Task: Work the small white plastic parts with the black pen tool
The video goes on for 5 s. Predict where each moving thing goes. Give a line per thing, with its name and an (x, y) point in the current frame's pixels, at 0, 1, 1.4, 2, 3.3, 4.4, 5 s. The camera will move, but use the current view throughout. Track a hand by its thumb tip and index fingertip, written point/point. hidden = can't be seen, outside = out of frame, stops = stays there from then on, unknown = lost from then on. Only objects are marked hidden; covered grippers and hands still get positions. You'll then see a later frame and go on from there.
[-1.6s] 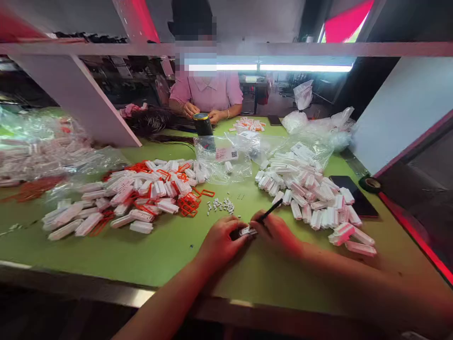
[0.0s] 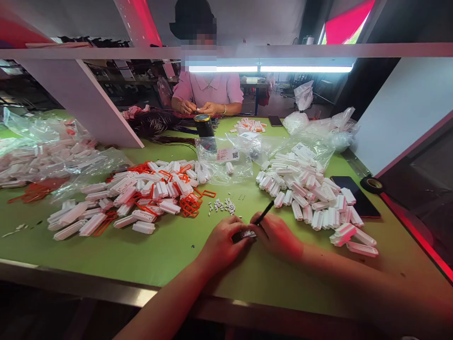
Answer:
black pen tool: (263, 214) (273, 208) (270, 214) (271, 213) (269, 220) (274, 215) (268, 222)

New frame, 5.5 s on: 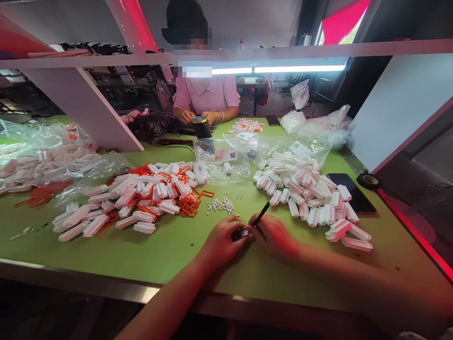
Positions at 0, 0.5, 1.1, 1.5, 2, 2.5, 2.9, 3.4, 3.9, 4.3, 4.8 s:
black pen tool: (260, 215) (262, 219) (269, 211) (267, 212) (268, 209) (266, 213) (254, 221) (260, 214) (271, 208) (274, 202) (272, 203)
small white plastic part: (246, 232) (246, 233) (248, 233) (248, 233) (249, 233) (248, 232) (244, 233) (250, 230) (255, 228) stops
left hand: (252, 236)/(250, 236) (251, 236)/(250, 236) (251, 237)/(251, 233) (250, 237)/(251, 233) (251, 237)/(252, 232) (251, 237)/(252, 234) (249, 235)/(247, 238) (254, 237)/(254, 228) (252, 235)/(253, 232) (252, 232)/(252, 227) (251, 234)/(253, 227)
right hand: (246, 226)/(249, 230) (248, 227)/(250, 231) (250, 222)/(252, 227) (250, 222)/(253, 228) (249, 221)/(254, 228) (248, 222)/(254, 230) (242, 226)/(247, 233) (251, 221)/(256, 229) (256, 218)/(258, 224) (256, 214)/(260, 219) (254, 214)/(258, 220)

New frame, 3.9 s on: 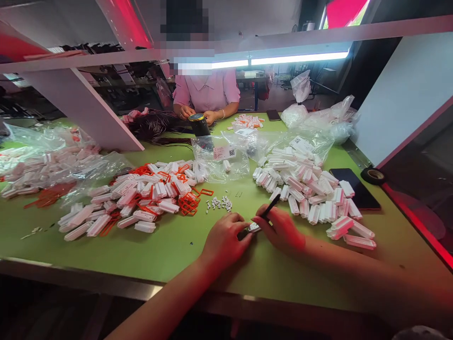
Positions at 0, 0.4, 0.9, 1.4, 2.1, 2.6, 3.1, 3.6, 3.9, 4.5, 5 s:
black pen tool: (270, 207) (273, 200) (271, 201) (270, 202) (269, 204) (269, 202) (252, 225) (267, 202) (266, 203) (270, 201) (266, 204)
right hand: (253, 217)/(256, 222) (253, 212)/(258, 218) (252, 213)/(257, 219) (253, 215)/(257, 220) (251, 214)/(255, 220) (250, 214)/(254, 219) (242, 225)/(249, 230) (249, 213)/(253, 220) stops

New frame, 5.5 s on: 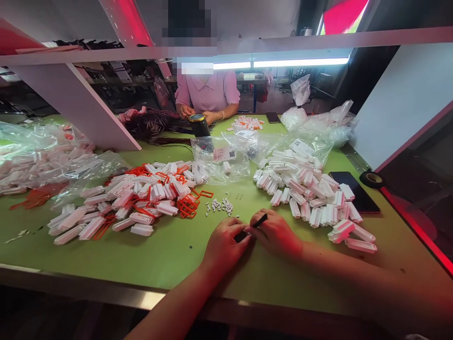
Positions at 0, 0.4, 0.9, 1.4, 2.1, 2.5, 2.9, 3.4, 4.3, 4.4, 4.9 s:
black pen tool: (258, 223) (270, 209) (259, 218) (270, 207) (264, 215) (272, 210) (270, 209) (257, 218) (255, 212) (266, 195) (286, 172)
small white plastic part: (252, 230) (252, 230) (252, 230) (253, 229) (250, 230) (252, 230) (252, 230) (256, 223) (263, 212) (279, 195) (303, 169)
left hand: (250, 234)/(252, 233) (251, 234)/(253, 231) (250, 234)/(252, 234) (252, 234)/(253, 230) (251, 234)/(253, 231) (252, 234)/(253, 230) (252, 234)/(253, 232) (249, 234)/(252, 233) (249, 226)/(245, 211) (238, 218)/(235, 205) (182, 190)/(177, 179)
right hand: (247, 226)/(252, 232) (251, 220)/(255, 225) (247, 225)/(250, 231) (253, 220)/(256, 225) (250, 223)/(253, 230) (253, 221)/(256, 227) (252, 221)/(254, 226) (245, 228)/(249, 233) (262, 216)/(263, 210) (275, 200)/(277, 194) (298, 177)/(301, 168)

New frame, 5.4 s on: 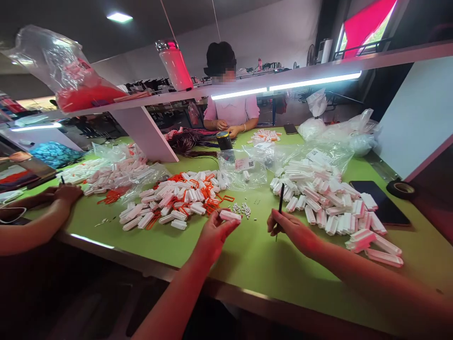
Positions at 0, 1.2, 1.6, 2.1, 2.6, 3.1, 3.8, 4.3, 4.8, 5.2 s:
black pen tool: (280, 211) (284, 224) (283, 227) (271, 230) (279, 226) (280, 227) (281, 225) (278, 227) (283, 225) (278, 228)
small white plastic part: (230, 216) (254, 242) stops
left hand: (237, 220)/(230, 212) (258, 245)/(256, 244) stops
right hand: (273, 209)/(271, 229) (264, 233)/(269, 238) (264, 236)/(267, 240) (261, 238)/(263, 243) (263, 236)/(264, 241) (263, 237)/(265, 242) (265, 232)/(267, 239) (263, 234)/(264, 240) stops

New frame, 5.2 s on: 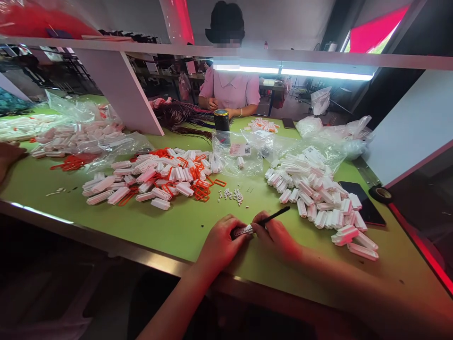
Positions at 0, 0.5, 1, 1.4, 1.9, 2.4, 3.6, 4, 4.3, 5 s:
black pen tool: (271, 217) (273, 217) (273, 217) (263, 218) (272, 218) (273, 218) (273, 219) (269, 220) (255, 223) (274, 211)
right hand: (255, 224)/(256, 230) (254, 224)/(256, 229) (254, 224)/(256, 229) (252, 226)/(253, 230) (254, 224)/(255, 229) (254, 224)/(254, 230) (254, 225)/(254, 230) (251, 226)/(252, 231) (246, 229)/(249, 234) (256, 219)/(257, 225)

